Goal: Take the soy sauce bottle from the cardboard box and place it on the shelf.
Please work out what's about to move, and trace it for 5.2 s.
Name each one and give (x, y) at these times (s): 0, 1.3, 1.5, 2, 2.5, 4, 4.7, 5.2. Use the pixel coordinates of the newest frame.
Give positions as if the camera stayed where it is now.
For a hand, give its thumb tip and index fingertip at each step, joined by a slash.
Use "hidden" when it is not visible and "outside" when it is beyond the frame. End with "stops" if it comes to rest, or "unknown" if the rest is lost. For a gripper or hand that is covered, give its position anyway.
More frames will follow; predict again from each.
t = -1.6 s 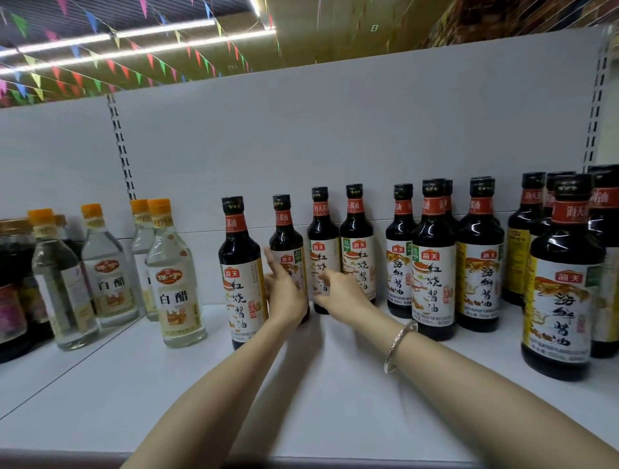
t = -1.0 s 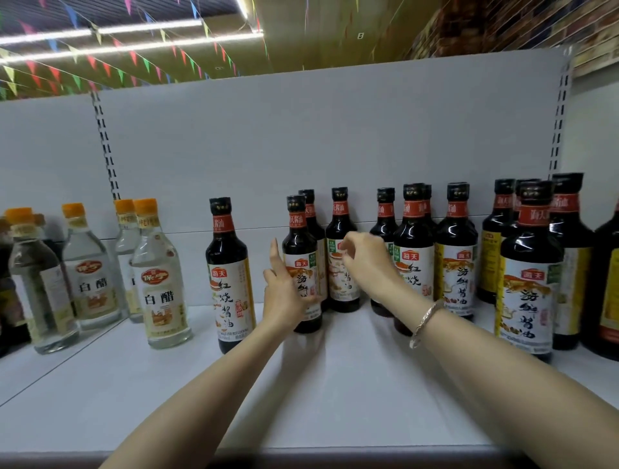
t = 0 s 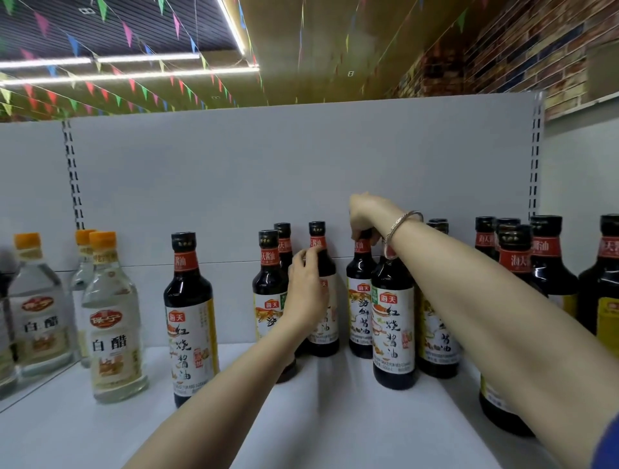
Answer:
dark soy sauce bottle with white braising label: (394, 311) (394, 311) (395, 309) (375, 305) (367, 302) stops
dark soy sauce bottle with white and yellow seafood label: (438, 308) (438, 308) (438, 308) (438, 308) (438, 308) (417, 302) stops
left hand: (316, 286)/(317, 247) (337, 288)/(333, 246) (357, 293)/(354, 257) (391, 322)/(363, 281) (385, 319)/(357, 285) (386, 326)/(347, 271) (433, 347)/(427, 316) (441, 329)/(446, 300)
right hand: (354, 235)/(361, 232) (355, 232)/(365, 223) (366, 239)/(386, 234) (353, 236)/(366, 233) (379, 217)/(388, 193) (397, 315)/(448, 260) (448, 221)/(438, 222) (442, 218)/(437, 209)

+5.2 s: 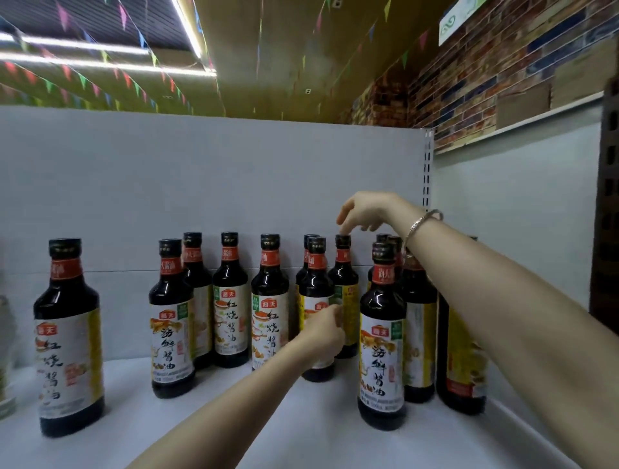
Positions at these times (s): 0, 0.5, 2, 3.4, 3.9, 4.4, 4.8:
dark soy sauce bottle with white braising label: (69, 340) (69, 340) (69, 340) (69, 340) (69, 340) (71, 333) (84, 333)
dark soy sauce bottle with white and yellow seafood label: (382, 338) (382, 338) (331, 334) (359, 313) stops
left hand: (335, 336)/(345, 309) (355, 333)/(358, 319) (349, 318)/(343, 281) (365, 315)/(348, 272) (231, 300)/(228, 282) (60, 359)/(11, 302) (78, 387)/(66, 344)
right hand: (339, 234)/(338, 226) (340, 247)/(346, 237) (346, 244)/(343, 238) (348, 259)/(356, 244) (280, 234)/(282, 203) (29, 355)/(83, 318) (24, 369)/(92, 331)

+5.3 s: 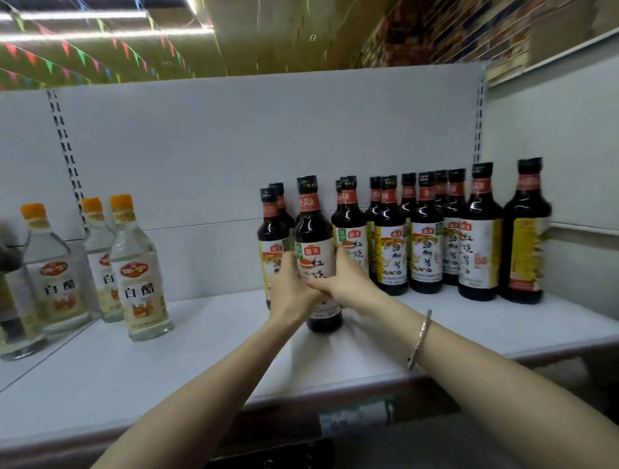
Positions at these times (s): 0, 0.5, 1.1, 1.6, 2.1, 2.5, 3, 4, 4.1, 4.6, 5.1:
dark soy sauce bottle with white braising label: (316, 256) (324, 252) (317, 246) stops
dark soy sauce bottle with white braising label: (480, 235) (480, 235) (480, 235) (480, 235) (480, 235) (480, 235) (480, 234) (479, 233) (478, 233) (488, 233) (497, 234)
dark soy sauce bottle with yellow and white seafood label: (525, 234) (525, 234) (525, 234) (525, 234) (525, 234) (525, 234) (522, 234) (525, 241) (522, 241) (521, 242) (537, 242)
left hand: (333, 293)/(308, 262) (342, 284)/(319, 256) (321, 301)/(312, 266) (336, 298)/(321, 258) (398, 262)/(396, 242) (482, 267)/(461, 237) (504, 268)/(463, 244) (497, 287)/(464, 253) (492, 280)/(463, 252) (492, 283)/(459, 250) (438, 309)/(405, 271)
right hand: (301, 279)/(322, 252) (316, 273)/(332, 250) (313, 262)/(332, 243) (314, 260)/(334, 229) (396, 230)/(393, 228) (498, 237)/(537, 199) (502, 260)/(534, 231) (509, 291)/(516, 251) (506, 292)/(515, 253) (498, 290)/(509, 258) (473, 274)/(527, 227)

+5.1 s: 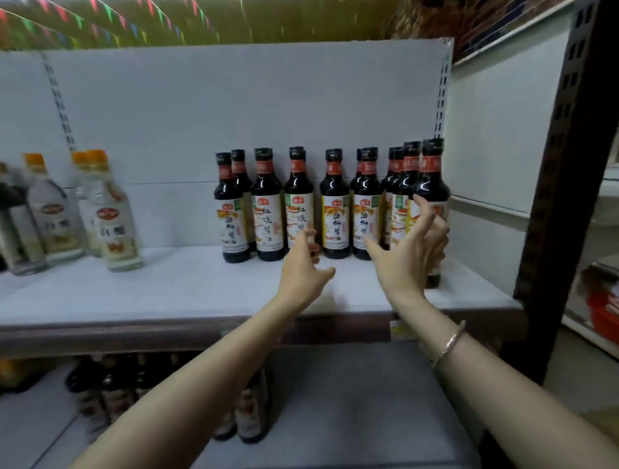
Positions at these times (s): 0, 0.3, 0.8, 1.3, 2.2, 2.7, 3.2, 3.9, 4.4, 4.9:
left hand: (337, 265)/(318, 232) (206, 330)/(190, 298) outside outside outside outside outside outside outside outside
right hand: (364, 237)/(414, 200) (205, 308)/(216, 291) outside outside outside outside outside outside outside outside

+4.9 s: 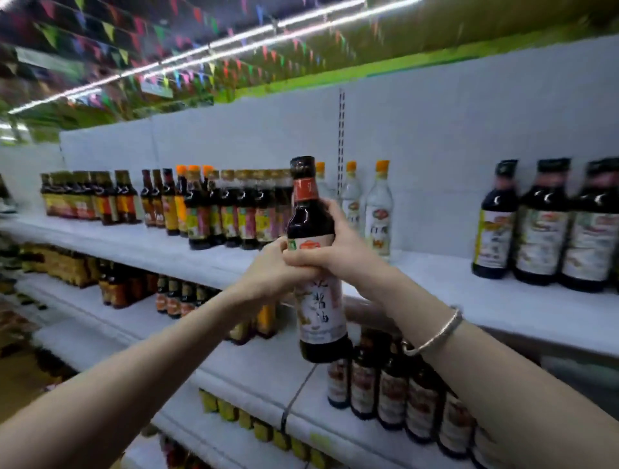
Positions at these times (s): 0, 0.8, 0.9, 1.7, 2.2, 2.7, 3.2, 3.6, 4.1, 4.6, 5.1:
dark soy sauce bottle with black cap and white label: (315, 261) outside outside outside outside stops
dark soy sauce bottle with black cap and white label: outside outside outside outside outside outside outside outside outside outside (236, 456)
left hand: (320, 283)/(324, 259) (611, 245)/(605, 216) outside outside outside (339, 341)/(337, 348) outside outside outside outside outside/(245, 445)
right hand: (278, 260)/(301, 205) (581, 216)/outside (617, 222)/outside outside outside (331, 332)/(332, 335) outside outside outside outside (209, 410)/(228, 407)

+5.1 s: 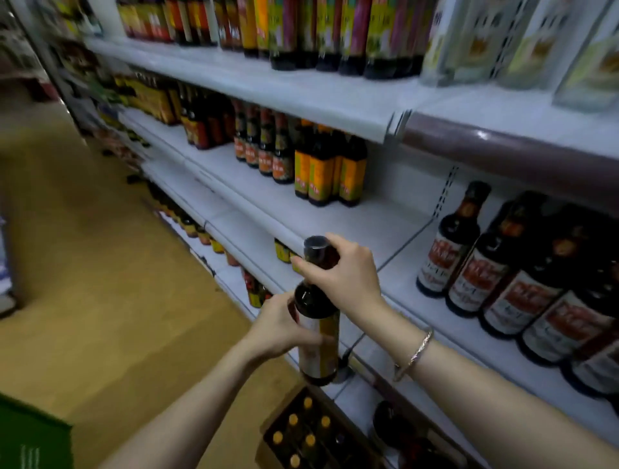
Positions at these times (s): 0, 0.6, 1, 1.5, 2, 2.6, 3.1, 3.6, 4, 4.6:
left hand: (334, 340)/(325, 302) outside unknown

